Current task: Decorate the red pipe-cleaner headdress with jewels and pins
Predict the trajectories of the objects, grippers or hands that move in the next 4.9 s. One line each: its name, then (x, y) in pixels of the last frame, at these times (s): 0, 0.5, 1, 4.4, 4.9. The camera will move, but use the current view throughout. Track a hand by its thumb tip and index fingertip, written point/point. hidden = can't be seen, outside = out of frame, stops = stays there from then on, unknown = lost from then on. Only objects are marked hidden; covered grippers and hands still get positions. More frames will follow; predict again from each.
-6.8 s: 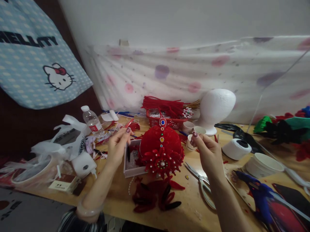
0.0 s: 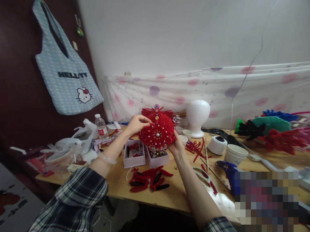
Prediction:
red jeweled pipe-cleaner headdress: (157, 131) (158, 131) (160, 129) (164, 129) (164, 129)
left hand: (151, 122)/(150, 123) (153, 119)/(151, 120) (141, 116)/(140, 119) unknown

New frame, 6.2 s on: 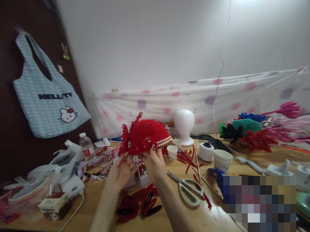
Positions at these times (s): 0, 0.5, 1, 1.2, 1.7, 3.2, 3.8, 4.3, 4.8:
red jeweled pipe-cleaner headdress: (145, 137) (142, 144) (142, 147) (141, 147) (143, 146) (143, 151) (144, 149) stops
left hand: (126, 155)/(130, 153) (118, 159)/(123, 154) unknown
right hand: (153, 146)/(153, 137) (161, 144)/(158, 138) (158, 149)/(156, 147) (157, 149)/(155, 147) (159, 149)/(160, 149) (161, 153)/(161, 147) (164, 151)/(162, 149) (165, 150)/(163, 147) (165, 150)/(163, 146)

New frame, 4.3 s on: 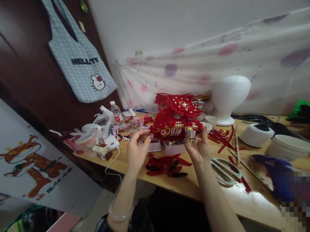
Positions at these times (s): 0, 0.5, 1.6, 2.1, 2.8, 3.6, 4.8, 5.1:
red jeweled pipe-cleaner headdress: (175, 119) (177, 120) (178, 121) (179, 121) (177, 121) (170, 110) (165, 125) (167, 130)
left hand: (152, 138)/(149, 133) (154, 133)/(156, 124) (156, 126)/(159, 120) (153, 123)/(158, 119) (149, 123)/(150, 114) (152, 123)/(148, 117) (142, 135)/(146, 134) (146, 140)/(149, 138)
right hand: (200, 127)/(198, 122) (200, 127)/(197, 121) (200, 127)/(197, 121) (197, 128)/(196, 120) (199, 129)/(196, 119) (196, 82)/(186, 89) (181, 121)/(175, 126) (183, 130)/(177, 137)

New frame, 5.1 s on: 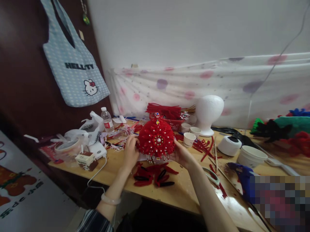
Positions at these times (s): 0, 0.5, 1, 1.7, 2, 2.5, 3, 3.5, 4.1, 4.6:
left hand: (136, 148)/(139, 146) (137, 153)/(142, 148) (142, 149)/(140, 147) (150, 149)/(148, 142) (155, 148)/(155, 145) (146, 129)/(150, 130) (161, 124)/(163, 126) (161, 138)/(162, 129) (162, 139)/(162, 129) (157, 131)/(157, 124)
right hand: (171, 139)/(165, 146) (173, 143)/(173, 153) (173, 147)/(172, 149) (176, 147)/(176, 146) (169, 151)/(169, 151) (178, 136)/(174, 137) (165, 130)/(165, 131) (163, 139)/(164, 134) (164, 140)/(166, 136) (182, 152)/(183, 155)

